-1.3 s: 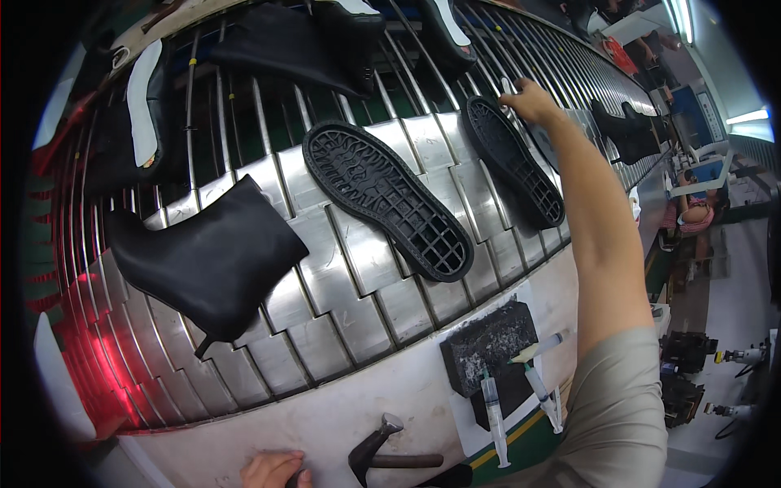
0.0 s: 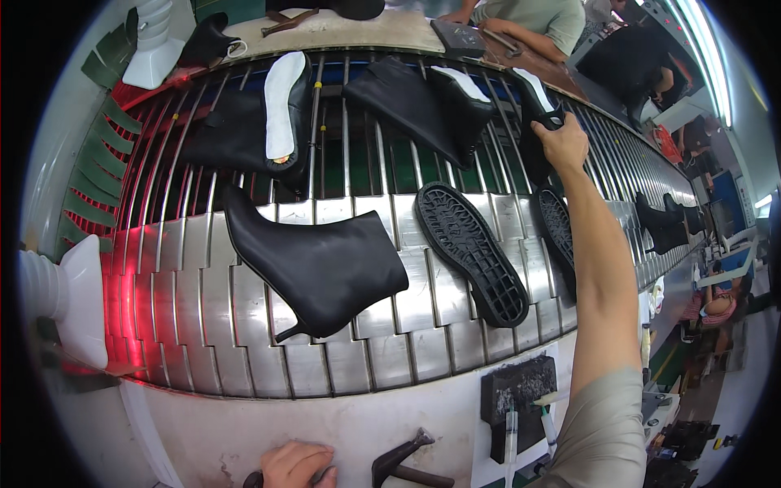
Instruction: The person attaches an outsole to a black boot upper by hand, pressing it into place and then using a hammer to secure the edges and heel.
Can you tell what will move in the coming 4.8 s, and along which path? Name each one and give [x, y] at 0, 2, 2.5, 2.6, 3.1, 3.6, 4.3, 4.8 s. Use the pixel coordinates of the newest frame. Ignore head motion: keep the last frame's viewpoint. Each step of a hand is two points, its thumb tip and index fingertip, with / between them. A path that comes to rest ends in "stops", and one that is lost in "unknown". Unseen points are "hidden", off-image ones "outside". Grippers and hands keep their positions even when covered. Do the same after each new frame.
black leather boot upper: [535, 120] outside outside outside outside outside outside outside
right hand: [535, 120]/[566, 113] outside unknown

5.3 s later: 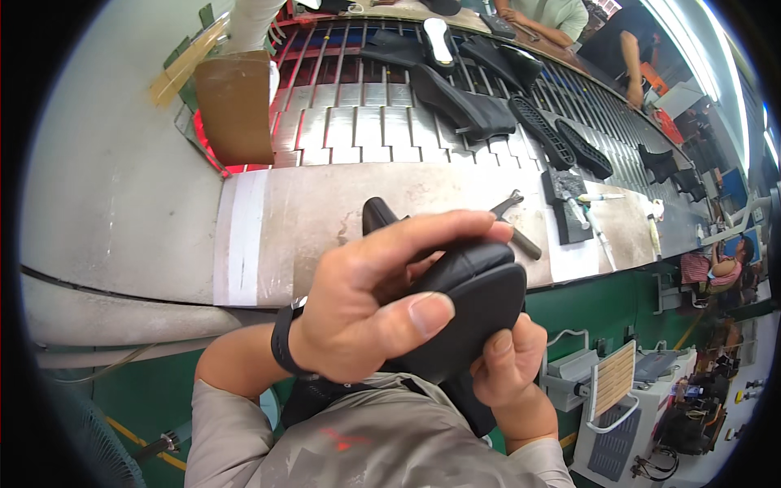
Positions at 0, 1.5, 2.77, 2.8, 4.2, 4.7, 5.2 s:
black leather boot upper: [454, 266] [400, 225] [403, 221] [402, 221] [403, 227] [387, 256] [386, 254]
black outsole with slim heel: [470, 320] [391, 281] [396, 275] [396, 275] [453, 252] [414, 270] [410, 259]
left hand: [446, 293]/[472, 201] [350, 293]/[346, 255] [374, 268]/[365, 247] [374, 267]/[367, 246] [451, 186]/[444, 158] [401, 198]/[418, 197] [402, 187]/[417, 202]
right hand: [501, 326]/[466, 303] [407, 279]/[422, 269] [413, 278]/[428, 270] [417, 275]/[432, 267] [520, 232]/[506, 210] [422, 262]/[428, 237] [419, 250]/[421, 230]

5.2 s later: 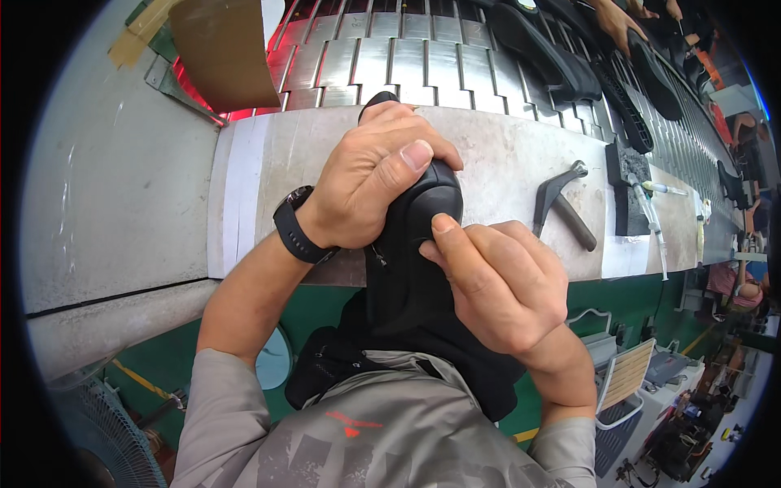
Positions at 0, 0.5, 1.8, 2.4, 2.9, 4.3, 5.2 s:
black leather boot upper: [393, 244] [404, 223] [435, 219] [425, 211] [413, 199] [378, 199] [445, 209]
black outsole with slim heel: [427, 256] [450, 229] [478, 236] [471, 222] [439, 234] [412, 239] [471, 215]
left hand: [422, 148]/[447, 166] [471, 105]/[464, 109] [510, 97]/[486, 103] [486, 129]/[461, 90] [404, 265]/[397, 191] [413, 262]/[405, 196] [484, 163]/[488, 128]
right hand: [443, 239]/[448, 218] [454, 160]/[472, 136] [464, 198]/[502, 205] [465, 162]/[477, 149] [459, 235]/[475, 163] [418, 244]/[436, 212] [560, 210]/[563, 172]

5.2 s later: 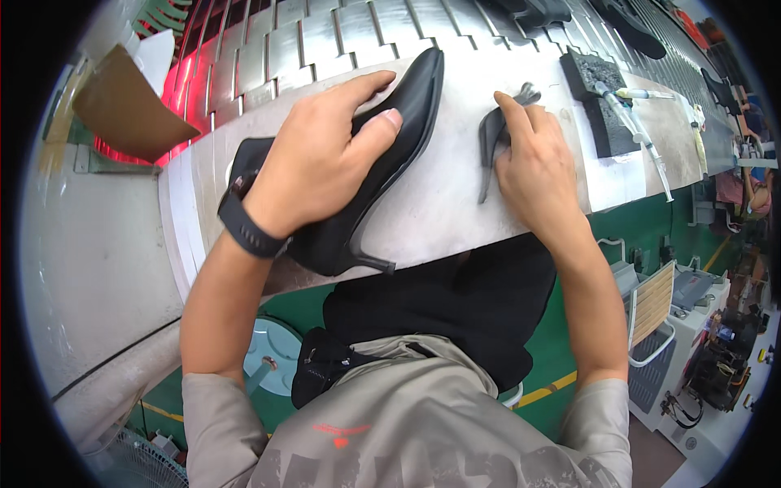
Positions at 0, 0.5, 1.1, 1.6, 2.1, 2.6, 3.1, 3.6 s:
black leather boot upper: [360, 183] [372, 162] [372, 166] [371, 172] [358, 201] [344, 218] [340, 226] [353, 217]
black outsole with slim heel: [393, 181] [407, 172] [403, 177] [397, 177] [392, 189] [382, 194] [403, 180] [400, 186]
cobbler's hammer: [495, 128] [539, 29] [503, 86] [488, 145] [469, 163] [449, 191] [413, 236] [469, 182]
left hand: [386, 118]/[386, 77] [384, 102]/[389, 80] [388, 102]/[391, 77] [401, 89]/[403, 70] [405, 94]/[406, 73] [412, 85]/[429, 77] [414, 88]/[411, 74] [408, 87]/[399, 110]
right hand: [518, 143]/[507, 98] [501, 47]/[477, 47] [495, 110]/[470, 95] [503, 141]/[461, 127] [487, 167]/[468, 132] [459, 202]/[464, 157] [401, 257]/[418, 208] [449, 194]/[454, 147]

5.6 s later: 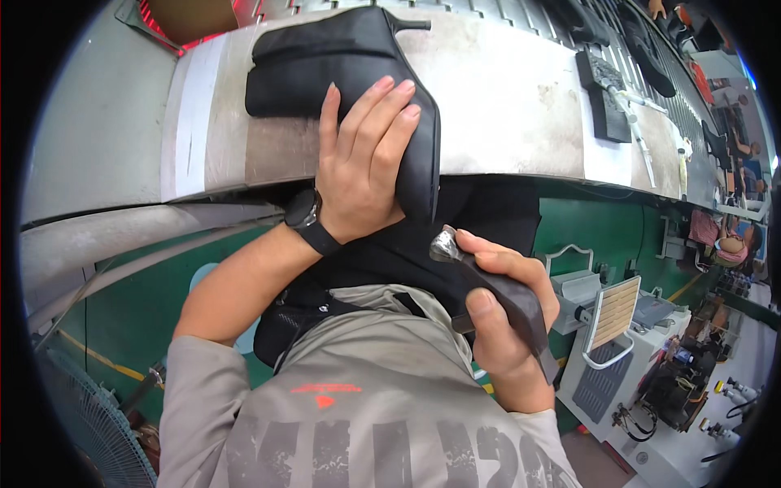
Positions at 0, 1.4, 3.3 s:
black leather boot upper: [348, 79] [345, 105] outside
black outsole with slim heel: [433, 110] [423, 131] outside
cobbler's hammer: [500, 293] [471, 55] [537, 94]
left hand: [436, 173]/[415, 106] [421, 189]/[425, 175] outside
right hand: [465, 287]/[481, 252] [444, 58]/[438, 54] [531, 123]/[544, 92]

